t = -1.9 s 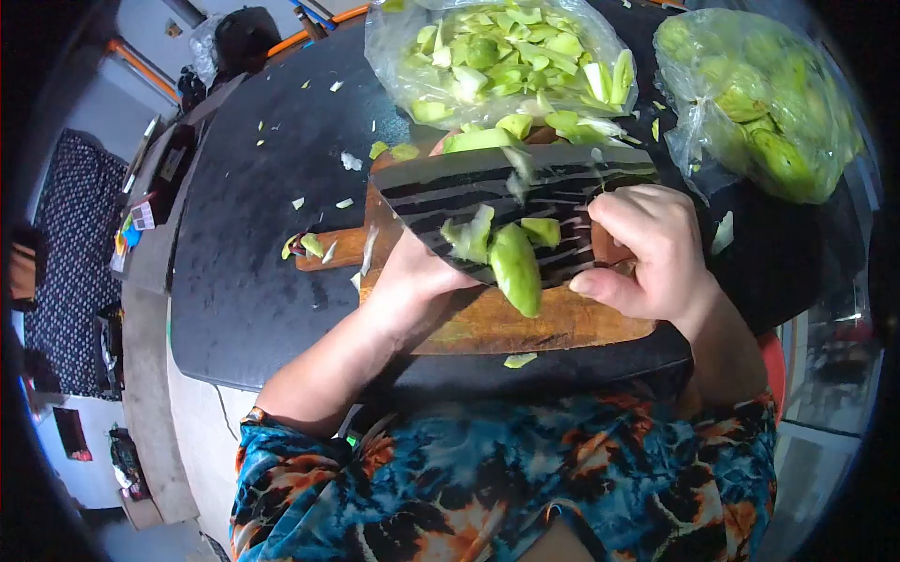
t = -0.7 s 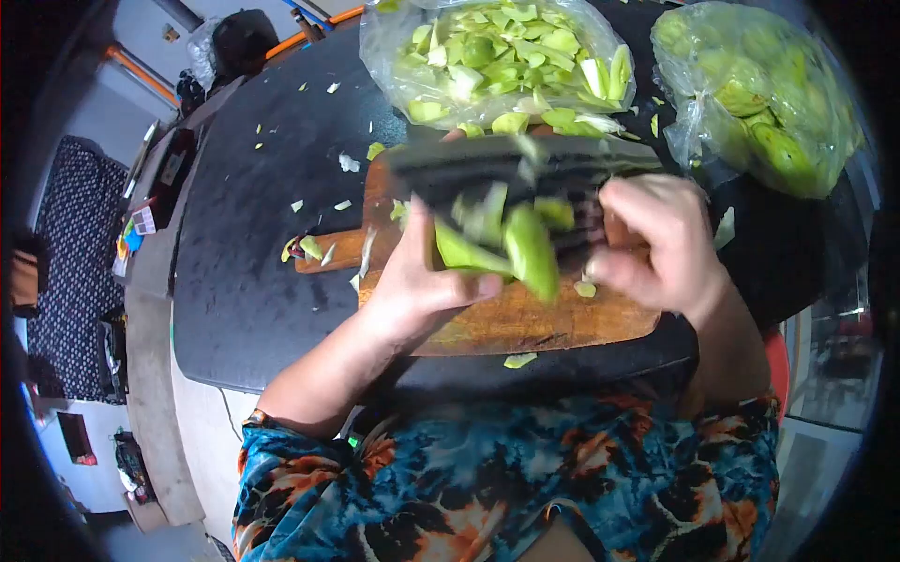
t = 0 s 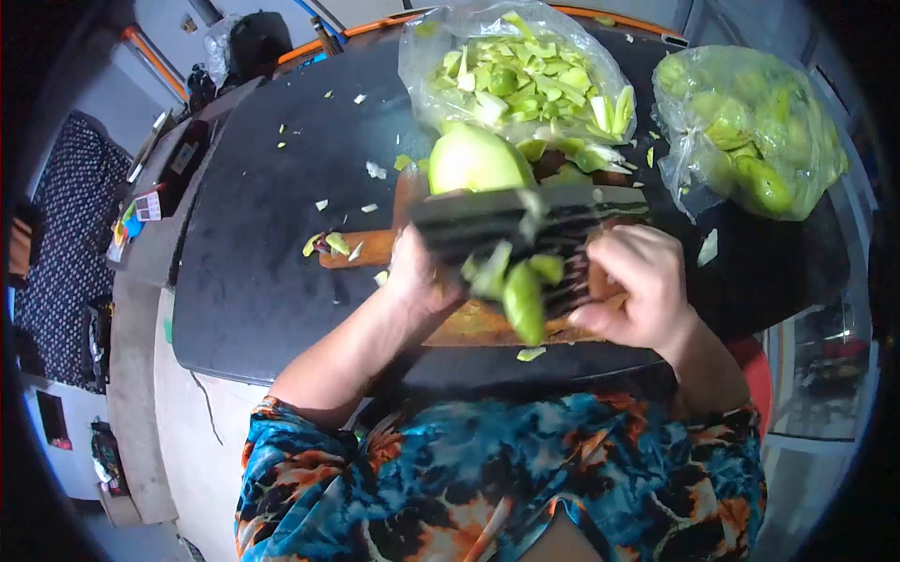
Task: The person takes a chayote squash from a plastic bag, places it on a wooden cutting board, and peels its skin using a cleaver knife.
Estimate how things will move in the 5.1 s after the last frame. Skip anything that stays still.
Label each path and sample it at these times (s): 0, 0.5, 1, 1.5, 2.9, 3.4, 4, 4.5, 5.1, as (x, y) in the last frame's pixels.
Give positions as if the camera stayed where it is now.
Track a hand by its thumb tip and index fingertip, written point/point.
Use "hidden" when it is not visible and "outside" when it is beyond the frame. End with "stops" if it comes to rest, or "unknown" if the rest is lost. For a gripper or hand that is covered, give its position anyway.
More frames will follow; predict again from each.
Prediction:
peeled green chayote: (478, 169) (495, 190) (493, 186) (489, 165) (500, 169) (503, 181) (524, 244) (462, 186) (465, 186)
striped cleaver with wooden handle: (523, 249) (500, 295) (504, 279) (542, 236) (536, 233) (519, 266) (587, 125) (506, 292) (467, 275)
left hand: (449, 192)/(490, 189) (467, 211)/(516, 203) (464, 218)/(514, 206) (475, 219)/(513, 182) (489, 233)/(516, 196) (496, 235)/(508, 186) (518, 278)/(526, 199) (401, 162)/(486, 156) (408, 165)/(487, 171)
right hand: (562, 314)/(600, 274) (528, 365)/(573, 315) (531, 343)/(575, 300) (579, 307)/(624, 277) (573, 300)/(621, 272) (568, 345)/(622, 300) (616, 167)/(635, 187) (556, 367)/(606, 317) (486, 348)/(530, 298)

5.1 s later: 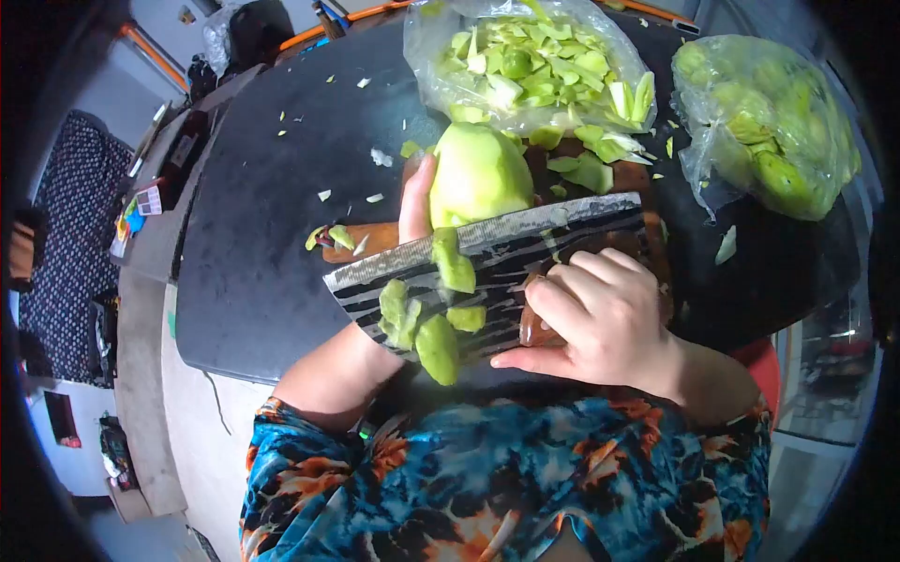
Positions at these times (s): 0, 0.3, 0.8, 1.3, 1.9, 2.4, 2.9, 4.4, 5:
peeled green chayote: (480, 178) (482, 177) (470, 181) (480, 177) (467, 181) (487, 160) (481, 239) (509, 174) (485, 199)
striped cleaver with wooden handle: (482, 278) (478, 275) (632, 90) (490, 291) (593, 136) (520, 254) (564, 200) (496, 278) (608, 101)
left hand: (416, 155)/(504, 162) (422, 161)/(494, 163) (402, 151)/(484, 142) (406, 151)/(507, 144) (393, 151)/(485, 141) (398, 160)/(507, 151) (430, 171)/(510, 165) (447, 162)/(532, 179) (407, 157)/(500, 146)
right hand: (502, 358)/(551, 305) (497, 352)/(541, 294) (644, 145)/(656, 163) (520, 367)/(573, 314) (621, 213)/(646, 217) (560, 329)/(620, 284) (607, 276)/(644, 252) (544, 367)/(613, 307) (637, 148)/(653, 170)

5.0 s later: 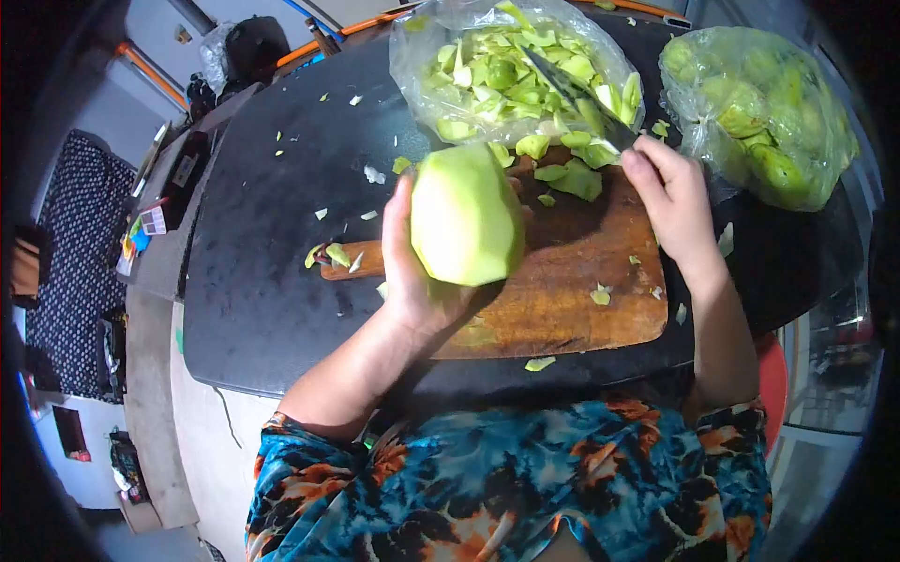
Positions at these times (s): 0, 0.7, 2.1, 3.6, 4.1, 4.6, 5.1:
peeled green chayote: (467, 215) (505, 210) (474, 218) (495, 197) (487, 199) (480, 198) (487, 184)
striped cleaver with wooden handle: (588, 107) (502, 302) (602, 110) (500, 304) (498, 308) (605, 151) (509, 287)
left hand: (388, 179)/(480, 161) (452, 186)/(520, 185) (402, 176)/(481, 167) (458, 212)/(486, 182) (421, 210)/(471, 188) (423, 205)/(486, 171) (437, 213)/(486, 165)
right hand: (619, 153)/(639, 174) (558, 380)/(610, 320) (627, 145)/(646, 170) (523, 382)/(580, 340) (516, 385)/(572, 341) (636, 219)/(655, 226) (545, 375)/(598, 305)

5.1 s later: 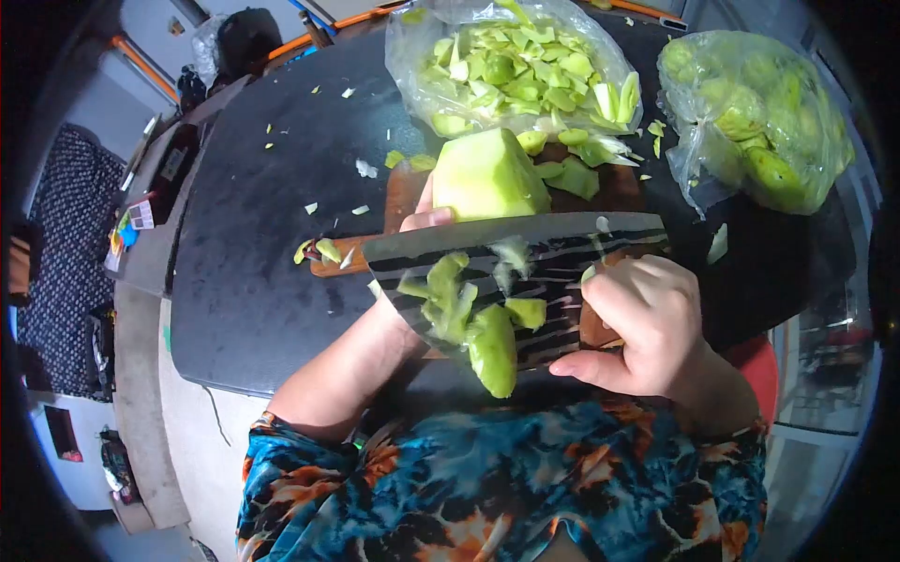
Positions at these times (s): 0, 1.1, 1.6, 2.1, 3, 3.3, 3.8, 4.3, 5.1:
peeled green chayote: (488, 180) (448, 190) (501, 168) (483, 191) (471, 191) (483, 182) (484, 208) (493, 160) (472, 187)
striped cleaver with wooden handle: (509, 287) (580, 154) (551, 259) (508, 302) (625, 123) (513, 288) (620, 124) (538, 248) (512, 292)
left hand: (436, 209)/(485, 160) (376, 177)/(451, 161) (463, 238)/(509, 200) (427, 199)/(504, 188) (403, 194)/(478, 161) (399, 201)/(509, 185) (409, 215)/(495, 176) (397, 200)/(490, 173) (405, 183)/(495, 176)
right hand: (546, 377)/(600, 306) (627, 231)/(645, 234) (575, 339)/(636, 312) (536, 379)/(586, 330) (644, 184)/(661, 197) (556, 367)/(616, 326) (635, 169)/(655, 187) (570, 328)/(624, 290) (539, 366)/(598, 328)

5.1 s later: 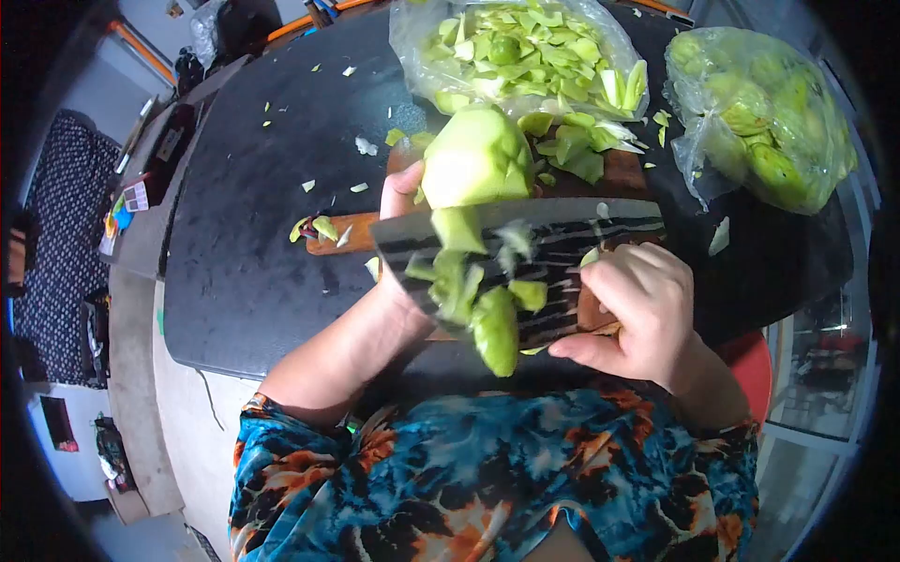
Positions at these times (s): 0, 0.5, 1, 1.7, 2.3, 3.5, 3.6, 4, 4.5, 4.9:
peeled green chayote: (478, 163) (480, 168) (469, 174) (475, 191) (474, 171) (495, 172) (492, 168) (494, 193) (509, 160) (531, 230)
striped cleaver with wooden handle: (517, 271) (501, 276) (600, 131) (641, 89) (509, 270) (528, 279) (530, 266) (612, 102) (536, 256) (607, 92)
left hand: (409, 157)/(502, 153) (409, 154)/(504, 152) (405, 155)/(477, 150) (401, 166)/(498, 151) (400, 151)/(498, 150) (446, 172)/(532, 181) (445, 171)/(510, 180) (441, 164)/(506, 160) (480, 195)/(517, 193) (506, 221)/(529, 176)
right hand: (545, 348)/(605, 311) (526, 356)/(581, 302) (628, 195)/(652, 202) (661, 133)/(675, 158) (530, 349)/(589, 306) (569, 356)/(632, 312) (572, 336)/(632, 297) (644, 154)/(657, 170) (574, 340)/(637, 303) (625, 126)/(644, 150)

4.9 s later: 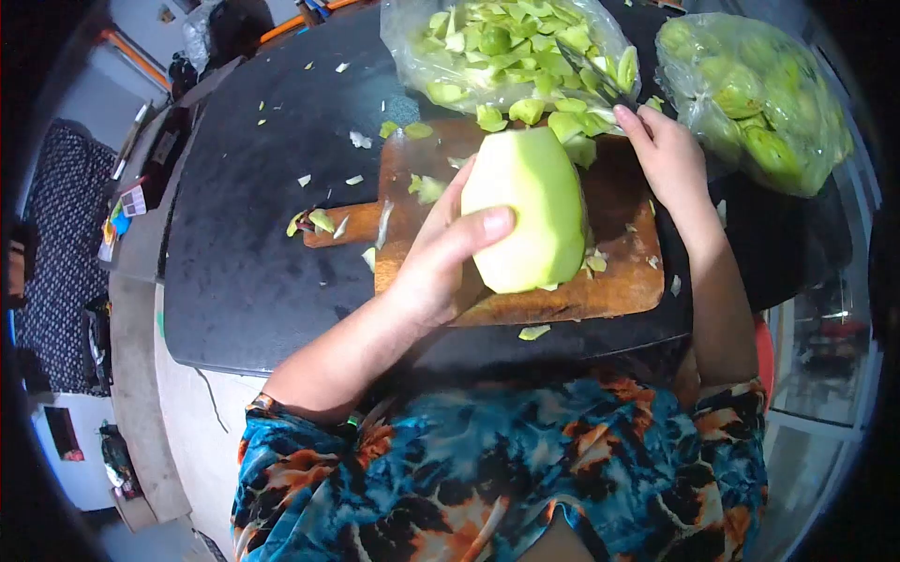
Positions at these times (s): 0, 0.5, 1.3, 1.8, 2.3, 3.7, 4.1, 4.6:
peeled green chayote: (523, 209) (473, 145) (492, 137) (483, 179) (466, 196) (483, 201) (479, 165) (465, 199)
striped cleaver with wooden handle: (596, 76) (526, 81) (516, 83) (535, 126) (492, 324) (613, 106) (496, 296) (615, 86)
left hand: (497, 197)/(521, 157) (432, 133)/(473, 116) (413, 127)/(484, 114) (404, 179)/(486, 155) (376, 186)/(478, 166) (407, 180)/(487, 157) (412, 192)/(488, 171) (401, 191)/(475, 160)
right hand: (615, 109)/(636, 133) (582, 131)/(596, 143) (570, 154)/(598, 164) (593, 202)/(619, 205) (511, 387)/(559, 348) (635, 158)/(658, 175) (508, 365)/(569, 330) (641, 128)/(657, 152)

